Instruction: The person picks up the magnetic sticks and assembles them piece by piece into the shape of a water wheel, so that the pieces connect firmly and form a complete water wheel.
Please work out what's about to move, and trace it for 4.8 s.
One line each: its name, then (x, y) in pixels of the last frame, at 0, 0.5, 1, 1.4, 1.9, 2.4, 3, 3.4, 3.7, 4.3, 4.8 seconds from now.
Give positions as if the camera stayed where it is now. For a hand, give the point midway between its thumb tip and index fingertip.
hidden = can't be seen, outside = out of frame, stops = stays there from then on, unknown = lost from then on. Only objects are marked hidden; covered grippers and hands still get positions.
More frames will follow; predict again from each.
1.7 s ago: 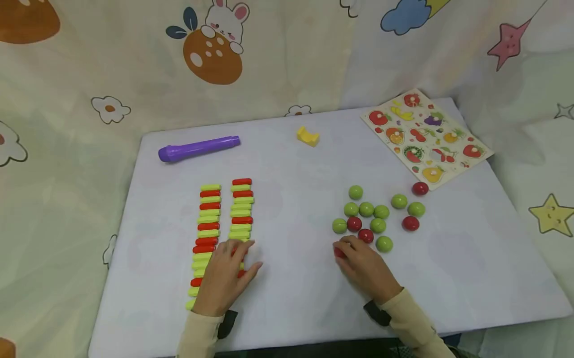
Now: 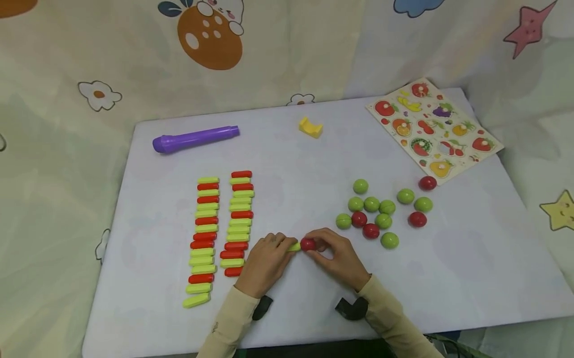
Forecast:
red magnetic ball: (308, 244) (311, 240) (307, 238) (306, 243) (299, 233) (297, 232) (296, 236) stops
lime green magnetic stick: (294, 247) (293, 244) (294, 252) (297, 260) (305, 253) (313, 243) (312, 246) (312, 245) (313, 243) (309, 240) (313, 233)
red magnetic stick: (233, 271) (237, 271) (260, 258) (286, 244) (290, 248) (299, 252) (298, 256) (300, 256) (301, 255) (303, 255) (309, 248)
lime green magnetic stick: (232, 263) (232, 263) (232, 263) (232, 263) (232, 263) (235, 262) (275, 248) (282, 249) (282, 251) (283, 253) (292, 256)
red magnetic stick: (232, 254) (232, 254) (232, 254) (232, 254) (232, 254) (232, 254) (232, 254) (232, 254) (238, 253) (249, 251) (275, 242)
left hand: (297, 250) (241, 276) (261, 263) (285, 248) (293, 251) (243, 266) (280, 253) (287, 251) (256, 255) (251, 255) (277, 247)

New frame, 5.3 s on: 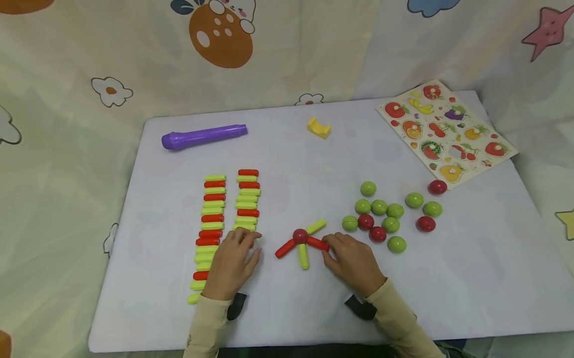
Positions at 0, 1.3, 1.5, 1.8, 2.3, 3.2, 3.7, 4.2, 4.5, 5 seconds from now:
lime green magnetic stick: (316, 227) (296, 221) (292, 224) (290, 224) (288, 227) (286, 226) (283, 222) stops
red magnetic stick: (317, 243) (311, 225) (308, 222) (306, 221) (304, 221) (302, 221) (303, 216) (303, 218) (304, 217) (299, 218)
lime green magnetic stick: (303, 257) (316, 242) (318, 237) (319, 234) (319, 232) stops
red magnetic stick: (284, 249) (308, 259) (315, 256) stops
red magnetic stick: hidden (289, 256) (297, 259) (298, 259) (301, 260) (299, 260) hidden hidden hidden hidden
lime green magnetic stick: (244, 235) (244, 235) (244, 235) (246, 236) (277, 248) hidden hidden hidden hidden hidden
green magnetic ball: (350, 223) (350, 223) (350, 223) (350, 223) (350, 223) (346, 228) (340, 227) (334, 229) (335, 230) (331, 225)
red magnetic ball: (378, 234) (378, 234) (378, 234) (378, 234) (378, 234) (378, 234) (378, 234) (378, 234) (368, 234) (353, 235)
left hand: (262, 247) (279, 250) (258, 246) (242, 243) (273, 252) (303, 252) (321, 246) (320, 247) (319, 254) (315, 252)
right hand: (325, 250) (322, 246) (323, 241) (318, 256) (320, 255) (344, 232) (337, 230) (333, 232) (354, 227) (373, 234)

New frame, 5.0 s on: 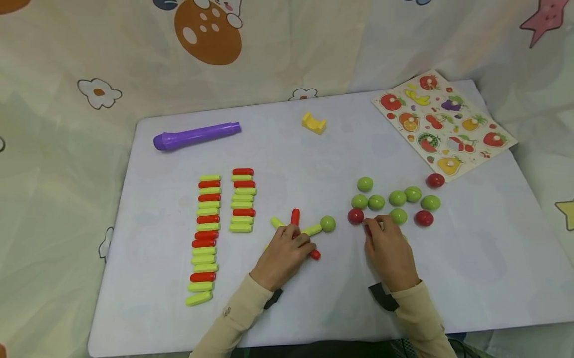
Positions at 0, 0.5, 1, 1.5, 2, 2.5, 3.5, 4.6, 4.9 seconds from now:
lime green magnetic stick: (277, 223) (271, 232) (271, 238) (270, 238) (276, 237) (283, 235) hidden (299, 250) (300, 248)
red magnetic stick: (295, 217) (284, 214) (284, 218) (282, 218) (279, 216) (282, 220) hidden hidden (286, 236)
lime green magnetic stick: (311, 230) (308, 215) (308, 217) (304, 215) (302, 211) (301, 213) hidden (292, 215) (291, 216)
red magnetic stick: (315, 254) (321, 235) (323, 237) (316, 231) (313, 226) (313, 224) (306, 217) (306, 212) (306, 212)
red magnetic stick: hidden (309, 259) (314, 263) (316, 251) (321, 242) (315, 240) (320, 224) (319, 219) (318, 218)
lime green magnetic stick: hidden hidden hidden hidden hidden (293, 252) (320, 243) (323, 237) (323, 237)
green magnetic ball: (327, 224) (315, 205) (314, 206) (310, 201) (307, 198) (307, 197) (283, 203) stops
red magnetic ball: (350, 233) (334, 234) (333, 230) (332, 226) (330, 217) (330, 217) (311, 198) (308, 195) (307, 195)
red magnetic ball: (356, 216) (333, 212) (325, 216) (338, 235) (334, 246) (332, 246) (334, 214) (332, 207) (332, 207)
green magnetic ball: (391, 242) (391, 242) (391, 242) (391, 242) (391, 242) (384, 233) (343, 253) (342, 243) (342, 243)
left hand: (312, 251) (316, 237) (321, 242) (314, 248) (316, 241) (290, 249) (317, 241) (303, 238) (296, 261)
right hand: (370, 231) (334, 238) (327, 216) (341, 238) (336, 249) (383, 234) (342, 256) (360, 217) (358, 213)

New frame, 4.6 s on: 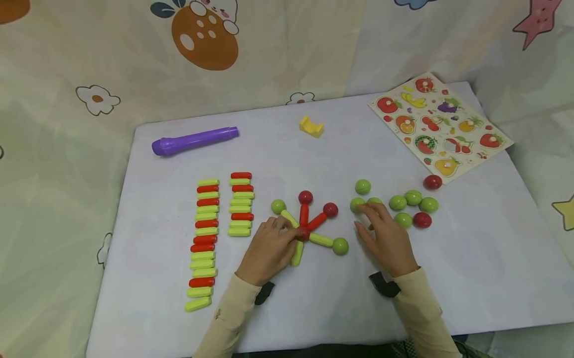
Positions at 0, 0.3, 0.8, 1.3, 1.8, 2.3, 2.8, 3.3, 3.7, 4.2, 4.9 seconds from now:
lime green magnetic stick: (297, 254) (298, 251) (304, 251) (307, 248) (307, 250) (307, 250) (307, 250) (307, 250) hidden hidden (313, 250)
red magnetic stick: (304, 215) (304, 214) (306, 213) (306, 211) (306, 211) (306, 211) (306, 211) (306, 211) (307, 205) (311, 205) (309, 211)
red magnetic stick: (317, 222) (316, 221) (319, 218) (319, 216) (319, 216) (319, 216) (319, 216) (319, 216) (324, 213) (327, 212) (322, 215)
green magnetic ball: (340, 246) (340, 246) (343, 241) (344, 240) (344, 240) (344, 240) (344, 240) (345, 240) (346, 240) (349, 239) (350, 236)
green magnetic ball: (357, 205) (353, 212) (321, 266) (309, 272) (307, 272) (307, 272) (307, 272) (307, 272) (308, 270) (312, 270) (316, 271)
green magnetic ball: (403, 221) (403, 221) (403, 221) (403, 221) (401, 220) (328, 232) (293, 251) (271, 245) (272, 244) (275, 242) (279, 253)
left hand: (301, 241) (294, 264) (305, 265) (307, 264) (280, 240) (289, 238) (298, 252) (276, 248) (277, 246) (282, 244) (288, 256)
right hand: (358, 219) (356, 215) (325, 270) (312, 279) (396, 225) (332, 238) (303, 253) (307, 236) (295, 235) (297, 236) (370, 205)

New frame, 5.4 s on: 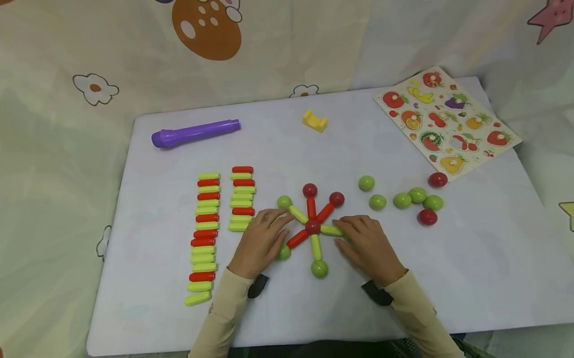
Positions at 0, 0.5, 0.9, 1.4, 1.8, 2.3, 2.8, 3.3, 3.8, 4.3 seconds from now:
lime green magnetic stick: (316, 247) (319, 242) (320, 241) (323, 239) (325, 238) (330, 223) (330, 223) (336, 223) stops
red magnetic stick: (298, 239) (300, 240) (301, 241) (305, 242) (305, 243) (319, 239) (319, 238) (325, 238) stops
lime green magnetic stick: (298, 214) (299, 219) (296, 225) (294, 229) (295, 230) (302, 239) (303, 239) (308, 239) stops
red magnetic stick: (311, 208) (304, 206) (302, 207) (300, 209) (298, 208) (291, 218) (292, 218) (298, 218) stops
red magnetic stick: (325, 212) (319, 207) (315, 206) (313, 205) (311, 204) (298, 206) (298, 206) (304, 206) stops
lime green magnetic stick: (331, 230) (326, 222) (324, 222) (329, 216) (328, 215) (316, 204) (317, 204) (323, 204) stops
lime green magnetic stick: (239, 227) (239, 227) (239, 227) (239, 227) (239, 227) (239, 227) (242, 229) (245, 232) (248, 232) (282, 234)
green magnetic ball: (284, 203) (276, 207) hidden hidden hidden (295, 259) (294, 258) (300, 257) stops
red magnetic ball: (309, 190) (298, 190) (294, 192) (289, 195) (286, 196) (273, 215) (273, 215) (279, 215) stops
red magnetic ball: (336, 199) (326, 191) (321, 190) (316, 188) (313, 187) (288, 193) (288, 192) (293, 192) stops
green magnetic ball: hidden hidden hidden (345, 209) (344, 207) (322, 188) (323, 188) (329, 188) stops
green magnetic ball: (319, 268) (329, 262) (331, 260) (337, 257) (340, 247) (345, 236) (349, 225) (355, 224) stops
green magnetic ball: (284, 253) (289, 257) (291, 259) (298, 262) (300, 263) (329, 258) (329, 258) (335, 258) stops
left hand: (294, 228) (296, 222) (295, 228) (299, 231) (301, 232) (297, 233) (244, 234) (248, 234) (251, 234) (286, 235)
right hand: (338, 234) (331, 226) (329, 222) (336, 234) (329, 242) (339, 226) (345, 227) (358, 220) (377, 201) (347, 208)

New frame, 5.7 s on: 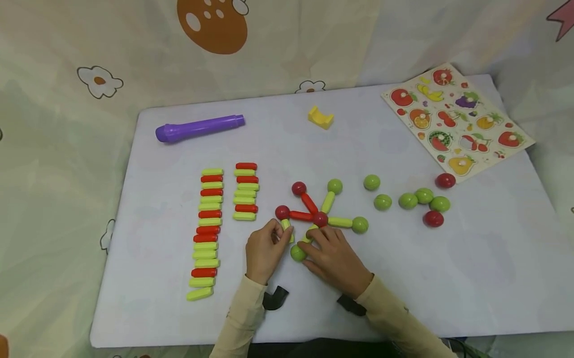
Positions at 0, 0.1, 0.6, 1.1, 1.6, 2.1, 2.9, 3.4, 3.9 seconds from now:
red magnetic ball: (321, 219) (321, 219) (320, 220) (316, 228) (315, 233) (313, 234) (315, 238) (314, 235) (318, 233)
lime green magnetic stick: (340, 222) (340, 222) (337, 223) (331, 234) (330, 239) (328, 239) (330, 241) (334, 231) (335, 220)
red magnetic stick: hidden hidden (327, 239) (321, 249) (319, 254) (318, 255) (320, 259) hidden hidden
lime green magnetic stick: (309, 235) (307, 237) (307, 235) (302, 241) (299, 246) (298, 248) (300, 252) (305, 256) (318, 253)
red magnetic stick: (301, 216) (301, 216) (302, 216) (299, 222) (297, 226) (296, 229) (297, 232) (294, 238) (301, 242)
red magnetic stick: (309, 204) (309, 204) (310, 204) (309, 210) (308, 214) (307, 215) (309, 219) (302, 220) (303, 222)
lime green magnetic stick: (328, 202) (328, 202) (329, 203) (327, 213) (326, 218) (324, 217) (325, 221) (318, 217) (315, 212)
lime green magnetic stick: (288, 230) (289, 232) (288, 231) (283, 235) (282, 241) (281, 244) (281, 247) (285, 256) (301, 263)
lime green magnetic stick: (244, 216) (244, 216) (246, 217) (267, 211) (287, 202) (291, 208) (293, 210) (285, 218) (285, 231)
green magnetic ball: (298, 253) (296, 251) (295, 251) (287, 254) (285, 259) (284, 262) (286, 266) (298, 275) (319, 275)
red magnetic ball: (283, 213) (283, 213) (282, 213) (281, 215) hidden hidden hidden hidden (283, 250)
red magnetic ball: (299, 189) (299, 189) (300, 188) (302, 194) (302, 196) (303, 196) (304, 200) (292, 204) (286, 211)
green magnetic ball: (335, 186) (335, 186) (336, 187) (338, 198) (337, 203) (334, 202) (335, 206) (322, 199) (312, 195)
green magnetic ball: (360, 225) (360, 225) hidden hidden hidden hidden hidden (352, 228) (349, 210)
green magnetic ball: hidden hidden (335, 259) (326, 270) (323, 276) (324, 276) (326, 281) hidden hidden
left hand: (289, 235) (290, 236) (245, 221) (269, 211) (288, 206) (291, 211) (299, 207) (288, 215) (251, 210)
right hand: (303, 256) (301, 256) (330, 231) (332, 239) (330, 243) (329, 244) (327, 245) (317, 254) (324, 239)

